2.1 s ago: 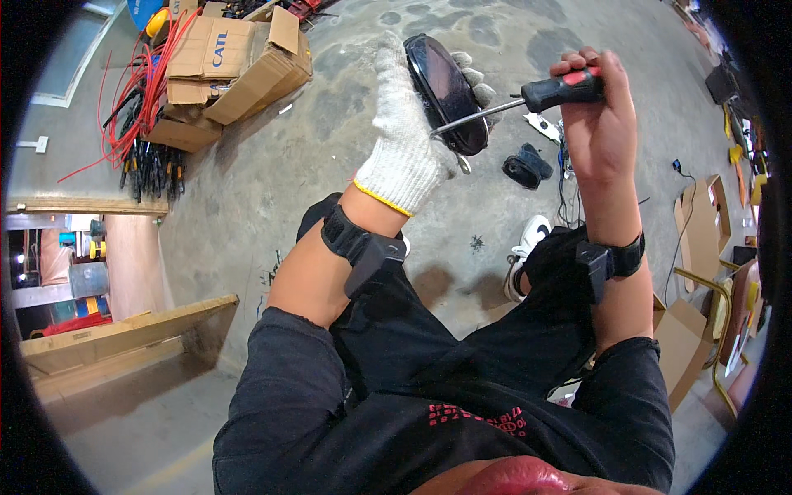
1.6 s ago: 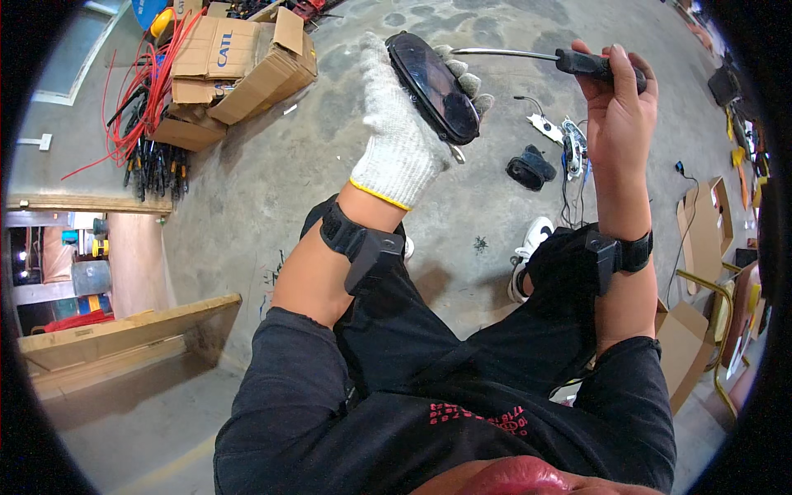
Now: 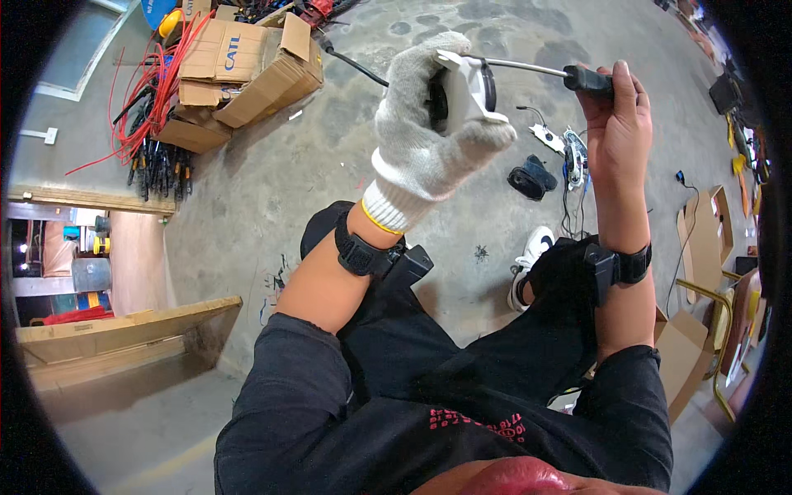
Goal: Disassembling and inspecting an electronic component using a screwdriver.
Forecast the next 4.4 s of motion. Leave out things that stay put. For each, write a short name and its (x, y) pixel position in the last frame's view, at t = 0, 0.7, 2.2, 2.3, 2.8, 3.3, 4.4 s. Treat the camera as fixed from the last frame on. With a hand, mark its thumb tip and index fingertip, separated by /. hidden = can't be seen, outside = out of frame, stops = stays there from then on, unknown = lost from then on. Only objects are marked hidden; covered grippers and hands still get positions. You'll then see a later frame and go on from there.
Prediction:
screwdriver with black and red handle: (574, 77) (572, 84) (538, 80) (537, 75) (545, 73) (552, 77) (539, 71)
oval display unit with black cover: (465, 94) (453, 135) (405, 56) (399, 49) (416, 49) (428, 96) (400, 59)
left hand: (512, 135)/(453, 44) (496, 215)/(451, 66) (442, 77)/(425, 50) (428, 69)/(420, 51) (433, 67)/(430, 59) (401, 49)/(438, 66) (428, 82)/(425, 60)
right hand: (622, 66)/(613, 68) (640, 82)/(609, 46) (599, 84)/(580, 58) (604, 90)/(588, 51) (627, 66)/(597, 54) (621, 76)/(600, 57) (612, 78)/(586, 54)

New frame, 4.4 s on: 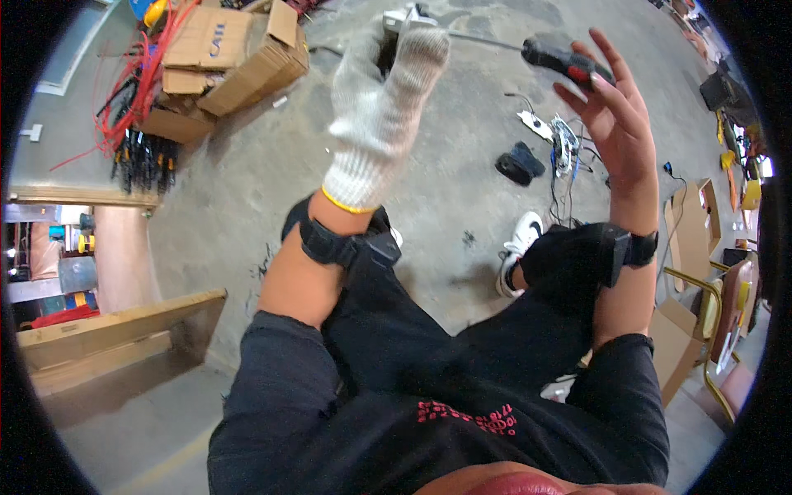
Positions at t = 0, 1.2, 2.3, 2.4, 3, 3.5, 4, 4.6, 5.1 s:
screwdriver with black and red handle: (535, 52) (534, 64) (537, 64) (535, 63) (527, 70) (529, 75) (533, 82) (519, 79) (512, 74)
oval display unit with black cover: (398, 30) (418, 87) (416, 87) (416, 88) (408, 91) (413, 94) (417, 97) (411, 99) (403, 97)
left hand: (429, 49)/(423, 33) (411, 27)/(417, 39) (374, 29)/(429, 56) (371, 29)/(428, 55) (358, 34)/(420, 61) (372, 35)/(427, 67) (387, 36)/(429, 72) (376, 42)/(418, 70) (366, 41)/(408, 67)
right hand: (609, 61)/(581, 38) (587, 61)/(572, 63) (595, 66)/(600, 48) (597, 70)/(607, 43) (592, 77)/(602, 48) (583, 69)/(584, 57) (576, 69)/(574, 75) (568, 82)/(571, 73) (565, 86)/(567, 62)

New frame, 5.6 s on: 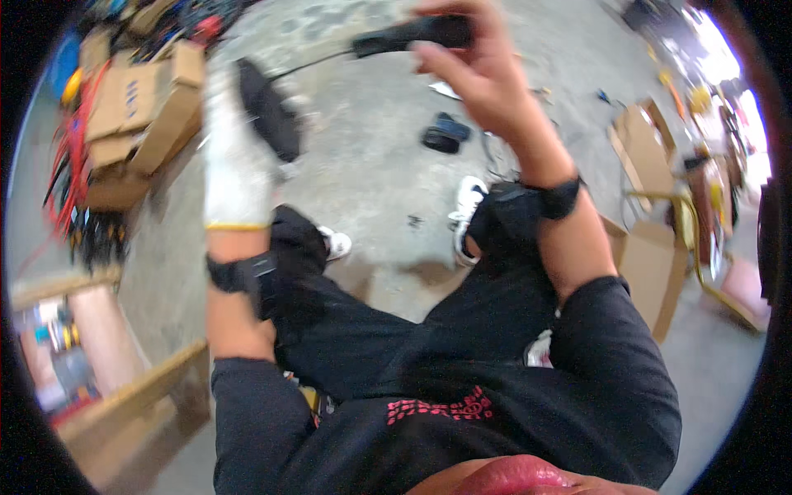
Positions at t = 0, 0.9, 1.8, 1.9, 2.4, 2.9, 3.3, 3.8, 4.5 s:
screwdriver with black and red handle: (375, 43) (322, 51) (401, 49) (401, 52) (403, 39) (413, 61) outside (400, 73) (400, 86)
oval display unit with black cover: (269, 109) (225, 122) (298, 104) (295, 104) (301, 97) (305, 118) (298, 87) (339, 60) (345, 69)
left hand: (220, 66)/(257, 76) (188, 75)/(232, 77) (258, 52)/(302, 75) (254, 54)/(300, 76) (250, 51)/(302, 68) (289, 54)/(308, 76) (222, 55)/(316, 48) (331, 30)/(349, 32) (337, 29)/(352, 33)
right hand: (415, 51)/(424, 9) (337, 48)/(365, 52) (438, 46)/(447, 36) (436, 43)/(444, 43) (446, 42)/(451, 11) (459, 24)/(461, 58) (548, 6)/(520, 11) (427, 55)/(422, 56) unknown

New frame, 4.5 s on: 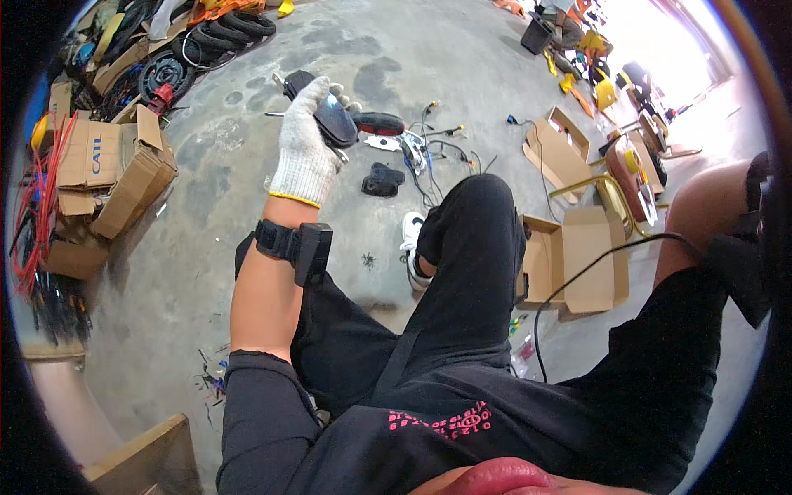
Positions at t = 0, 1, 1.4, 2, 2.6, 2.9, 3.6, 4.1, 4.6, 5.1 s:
screwdriver with black and red handle: (364, 121) (316, 157) (321, 156) (330, 157) (337, 157) (324, 143) (364, 81) (369, 99) (400, 106) (431, 125)
oval display unit with black cover: (325, 111) (270, 153) (288, 158) (299, 156) (305, 157) (276, 142) (282, 118) (292, 113) (195, 316) (242, 323)
left hand: (321, 82)/(330, 86) (256, 113)/(277, 115) (270, 114)/(279, 112) (283, 112)/(290, 109) (288, 118)/(304, 119) (261, 113)/(291, 109) (227, 98)/(297, 87) (283, 97)/(312, 97) (213, 327)/(203, 334) (250, 333)/(242, 328)
right hand: (636, 108)/(621, 83) (600, 192)/(591, 170) (605, 185)/(593, 166) (602, 180)/(587, 163) (635, 88)/(598, 69) (459, 2)/(405, 12) (404, 53)/(392, 61) (392, 59)/(387, 68) (410, 63)/(411, 70) (434, 78)/(432, 84)

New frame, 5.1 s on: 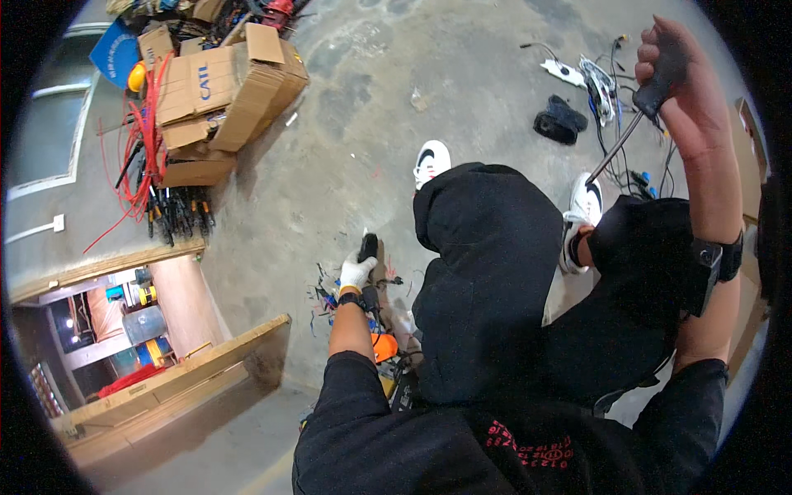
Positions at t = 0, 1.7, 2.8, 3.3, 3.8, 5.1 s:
screwdriver with black and red handle: (648, 99) hidden hidden hidden hidden (680, 72)
oval display unit with black cover: (368, 247) hidden hidden hidden hidden (344, 306)
black oval plastic cover: (566, 115) (566, 115) (566, 115) (562, 106) (593, 98) hidden
left hand: (373, 260)/(367, 251) (501, 43)/(483, 43) (531, 139)/(524, 120) (544, 127)/(529, 120) (557, 172)/(548, 155) (552, 16)/(532, 15)
right hand: (657, 22)/(652, 30) (584, 137)/(583, 128) (556, 140)/(562, 131) (571, 118)/(578, 116) (601, 106)/(607, 103) unknown

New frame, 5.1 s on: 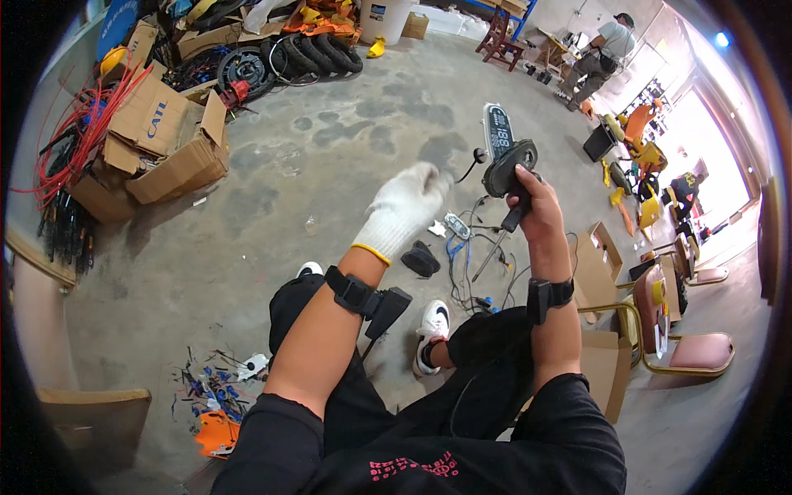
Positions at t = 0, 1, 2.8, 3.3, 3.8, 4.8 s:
screwdriver with black and red handle: (511, 219) (447, 199) (441, 201) (452, 207) (446, 219) (441, 223)
white digital display unit with cable: (499, 136) (384, 195) (427, 177) (445, 175) (438, 178) (432, 165)
black oval plastic cover: (510, 168) (426, 198) (400, 197) (416, 203) (415, 213) (377, 189)
left hand: (439, 190)/(427, 187) (342, 148)/(385, 176) (376, 152)/(413, 164) (383, 153)/(432, 168) (372, 155)/(433, 179) (392, 179)/(397, 163)
right hand: (518, 166)/(514, 169) (425, 206)/(419, 190) (414, 199)/(421, 181) (427, 209)/(433, 176) (419, 222)/(413, 213) (412, 232)/(415, 208)

